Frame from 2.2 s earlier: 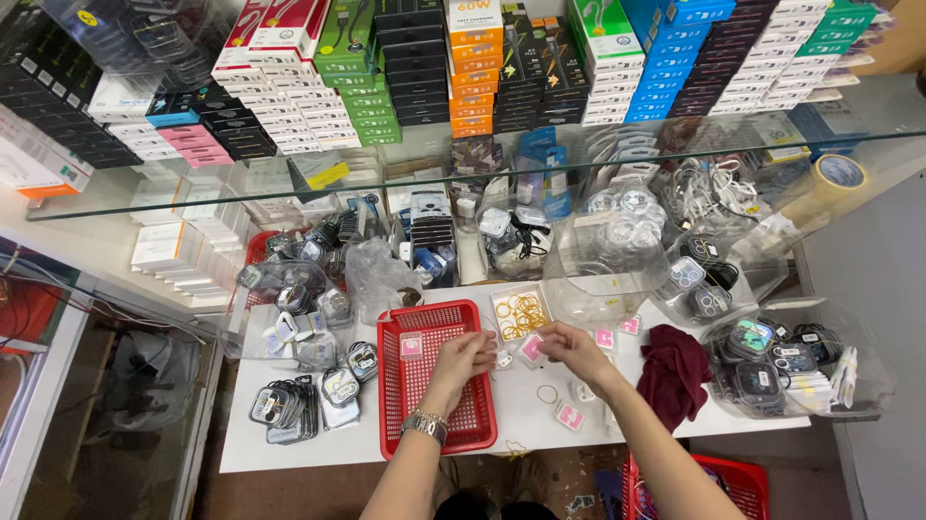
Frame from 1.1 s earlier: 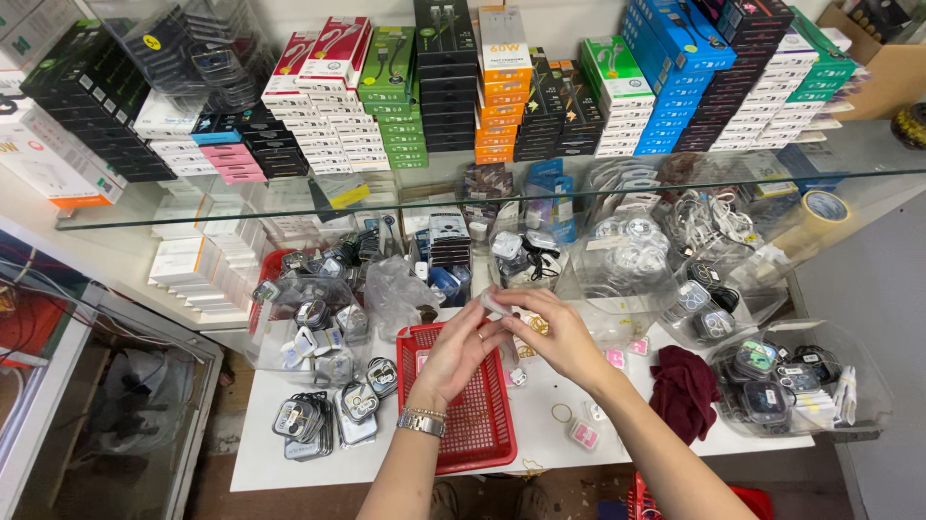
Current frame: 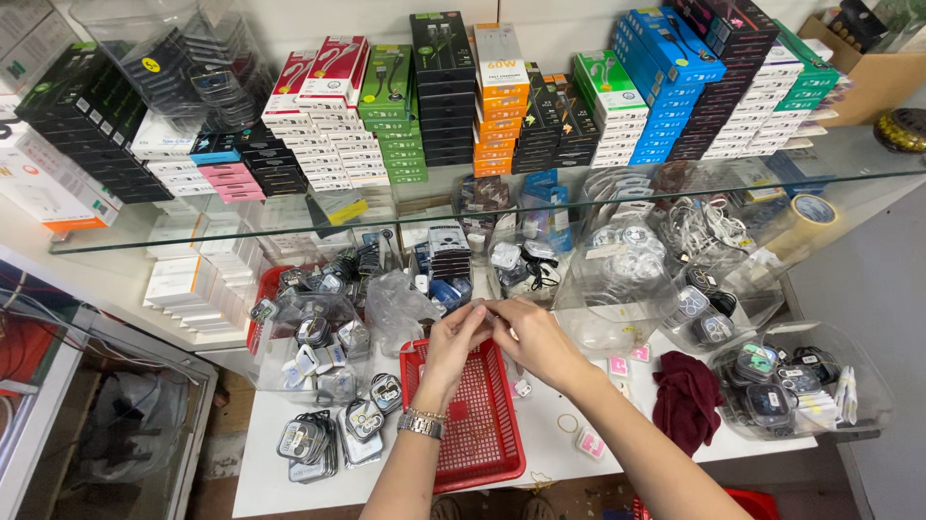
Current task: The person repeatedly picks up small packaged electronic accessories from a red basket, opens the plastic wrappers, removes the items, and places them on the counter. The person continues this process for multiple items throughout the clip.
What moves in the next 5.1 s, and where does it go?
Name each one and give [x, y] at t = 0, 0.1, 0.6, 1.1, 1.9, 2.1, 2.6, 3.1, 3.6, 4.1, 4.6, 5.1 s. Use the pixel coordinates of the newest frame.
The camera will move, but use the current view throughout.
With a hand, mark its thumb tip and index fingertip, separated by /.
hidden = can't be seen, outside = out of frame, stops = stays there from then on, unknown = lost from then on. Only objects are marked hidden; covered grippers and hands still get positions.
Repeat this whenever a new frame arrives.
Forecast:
clear plastic case: [488, 315] [489, 316] [486, 310] [495, 304] [501, 310] [502, 312] [515, 301] [520, 304] [514, 306] [506, 315] [517, 320] [514, 325]
small pink card: hidden hidden hidden hidden hidden hidden [517, 301] [520, 304] [517, 307] [507, 315] [516, 323] [515, 323]
left hand: [482, 310]/[488, 303] [481, 311]/[488, 304] [476, 303]/[485, 293] [489, 309]/[490, 280] [497, 315]/[499, 293] [497, 317]/[502, 295] [492, 306]/[497, 284] [494, 305]/[497, 300] [487, 301]/[497, 305] [485, 311]/[489, 313] [491, 321]/[506, 301] [494, 321]/[498, 300]
right hand: [497, 324]/[484, 303] [499, 324]/[486, 305] [493, 319]/[483, 301] [497, 329]/[489, 287] [515, 329]/[492, 293] [517, 329]/[494, 294] [508, 325]/[506, 280] [507, 322]/[507, 279] [501, 327]/[503, 284] [525, 306]/[514, 289] [542, 292]/[528, 289] [522, 339]/[511, 309]

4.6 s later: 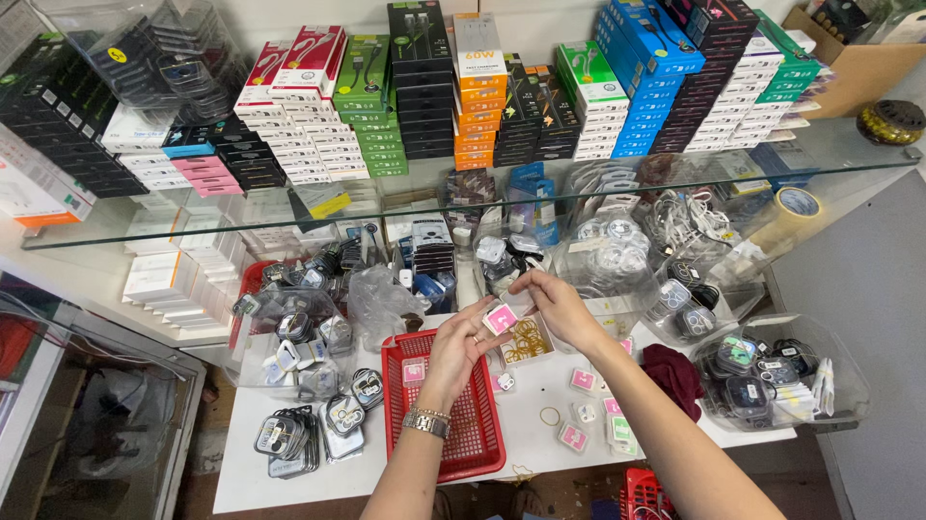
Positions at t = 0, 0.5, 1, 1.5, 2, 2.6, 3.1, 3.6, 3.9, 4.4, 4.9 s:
clear plastic case: [501, 316] [497, 321] [506, 329] [548, 351] hidden hidden hidden hidden hidden hidden hidden
clear plastic case: [414, 371] [414, 371] [414, 371] [414, 371] [414, 371] hidden hidden [409, 349] [450, 331] [512, 320] [530, 320]
small pink card: [499, 319] [498, 319] [544, 315] [573, 347] [508, 370] hidden hidden hidden hidden [532, 378] [532, 378]
small black accessory: hidden hidden hidden hidden hidden [466, 345] [455, 363] [419, 380] stops
left hand: [475, 318]/[490, 297] [478, 317]/[483, 296] [496, 326]/[504, 312] [542, 354]/[545, 346] [485, 355]/[481, 351] [417, 375]/[418, 361] [419, 381]/[420, 354] [407, 361]/[406, 328] [452, 354]/[445, 312] [498, 321]/[508, 301] [529, 326]/[529, 298]
right hand: [526, 288]/[511, 285] [503, 335]/[493, 306] [535, 322]/[539, 314] [564, 353]/[562, 348] [511, 351]/[505, 352] [476, 346]/[469, 342] [468, 364]/[467, 358] [429, 365]/[429, 360] [451, 343]/[449, 323] [509, 341]/[517, 301] [541, 332]/[533, 300]

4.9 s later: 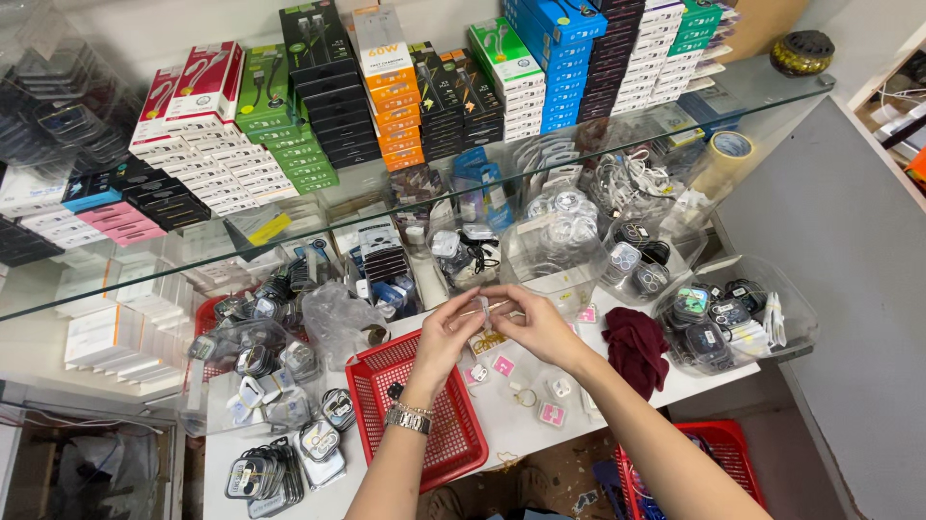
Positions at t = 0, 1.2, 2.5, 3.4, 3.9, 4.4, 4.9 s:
clear plastic case: [485, 311] [477, 304] [474, 307] [453, 315] [437, 323] [451, 328] [439, 314]
small pink card: hidden [479, 303] [472, 309] [480, 311] [501, 384] stops
left hand: [483, 317]/[479, 289] [472, 309]/[472, 297] [462, 288]/[480, 291] [433, 291]/[465, 291] [435, 320]/[435, 297] [450, 324]/[451, 311] [432, 314]/[438, 303]
right hand: [493, 322]/[481, 291] [496, 300]/[489, 297] [487, 307]/[492, 298] [478, 329]/[488, 316] [487, 339]/[486, 347] [465, 331]/[465, 331] [462, 322]/[459, 316]

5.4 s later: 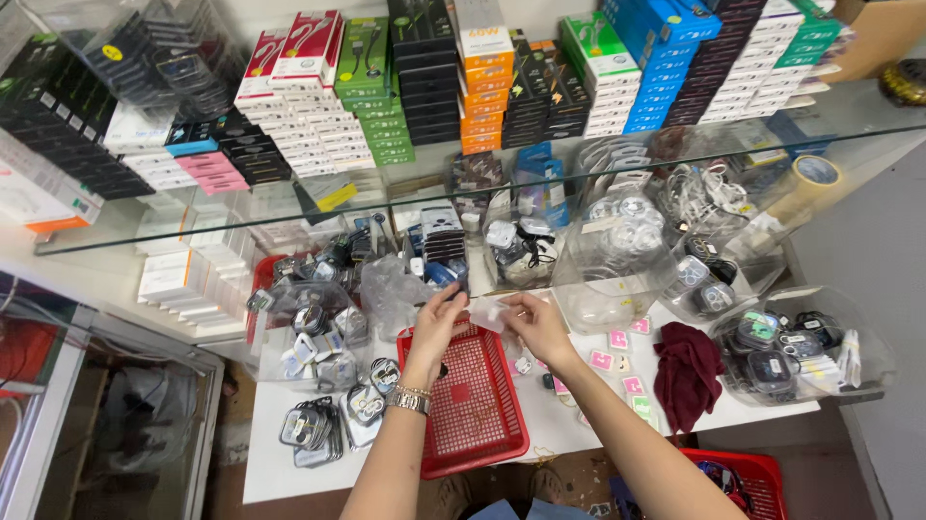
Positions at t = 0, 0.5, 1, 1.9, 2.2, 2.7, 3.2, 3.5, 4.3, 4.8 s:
clear plastic case: hidden hidden hidden hidden hidden [520, 326] [447, 316] [447, 346] [430, 349] [492, 342]
clear plastic case: [488, 312] [452, 394] stops
small black accessory: [548, 381] [548, 381] [548, 381] [561, 353] [570, 372] [577, 377] [572, 384] [569, 387] hidden hidden
left hand: [460, 300]/[459, 290] [426, 336]/[435, 331] [506, 319]/[515, 318] [555, 340]/[550, 329] [548, 344]/[545, 332] [523, 324]/[528, 323] [427, 317]/[432, 313] [444, 313]/[468, 292] [414, 322]/[441, 315] [488, 312]/[507, 312]
right hand: [501, 318]/[498, 309] [463, 377]/[461, 370] [552, 344]/[546, 339] [603, 330]/[610, 328] [609, 318]/[619, 318] [578, 382]/[579, 362] [565, 387]/[570, 368] [571, 395]/[573, 378] [462, 318]/[461, 311] [510, 325]/[517, 317]

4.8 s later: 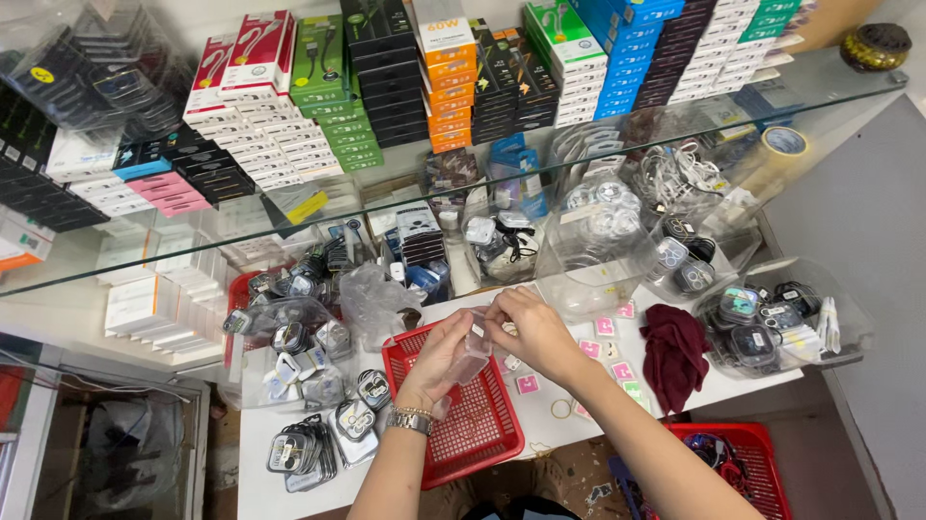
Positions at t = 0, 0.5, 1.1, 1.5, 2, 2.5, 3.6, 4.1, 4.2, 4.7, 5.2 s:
clear plastic case: [472, 347] [496, 343] [479, 344] [445, 332] [438, 356] [422, 348] [446, 362] [509, 360] [509, 364] hidden hidden
clear case with green card: hidden hidden hidden hidden hidden hidden hidden hidden hidden [516, 327] [498, 307]
left hand: [466, 316]/[486, 315] [483, 308]/[514, 303] [460, 322]/[476, 301] [431, 322]/[424, 306] [423, 353]/[423, 349] [414, 346]/[416, 340] [435, 359]/[442, 354] [498, 353]/[506, 350] [492, 359]/[499, 355] [494, 321]/[508, 311] [494, 304]/[494, 292]
right hand: [488, 329]/[495, 320] [555, 334]/[554, 331] [516, 321]/[511, 340] [453, 331]/[458, 323] [438, 342]/[434, 341] [428, 341]/[416, 318] [459, 357]/[459, 358] [518, 380]/[514, 349] [517, 378]/[516, 353] [520, 348]/[510, 310] [508, 317]/[500, 303]

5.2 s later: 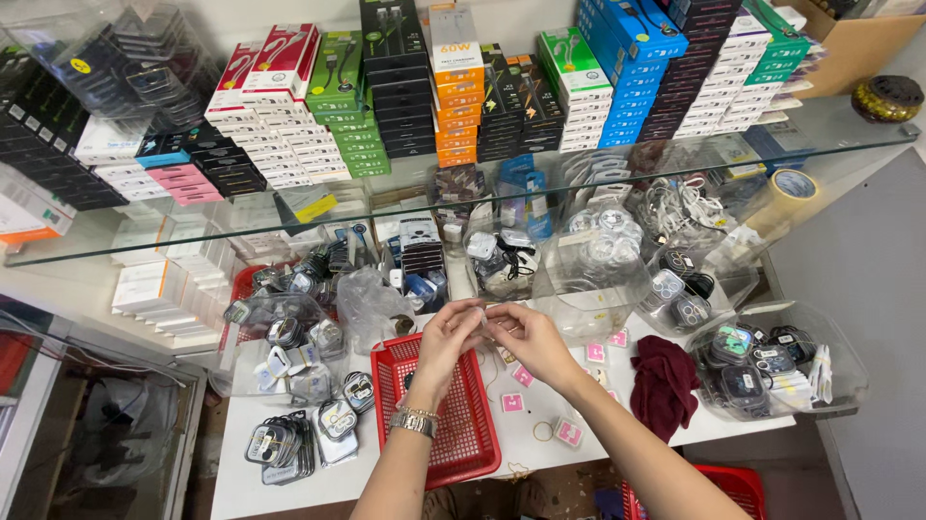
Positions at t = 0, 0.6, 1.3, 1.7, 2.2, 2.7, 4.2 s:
clear case with green card: [480, 318] [431, 316] [426, 320] [425, 314] [415, 314] [418, 305] [440, 317]
left hand: [477, 314]/[479, 302] [428, 300]/[429, 299] [426, 305]/[428, 302] [422, 299]/[420, 298] [426, 294]/[422, 302] [430, 289]/[429, 296] [405, 317]/[437, 294]
right hand: [489, 328]/[483, 314] [436, 316]/[439, 308] [433, 322]/[432, 311] [435, 320]/[432, 305] [436, 316]/[431, 303] [439, 308]/[444, 301] [453, 324]/[468, 306]

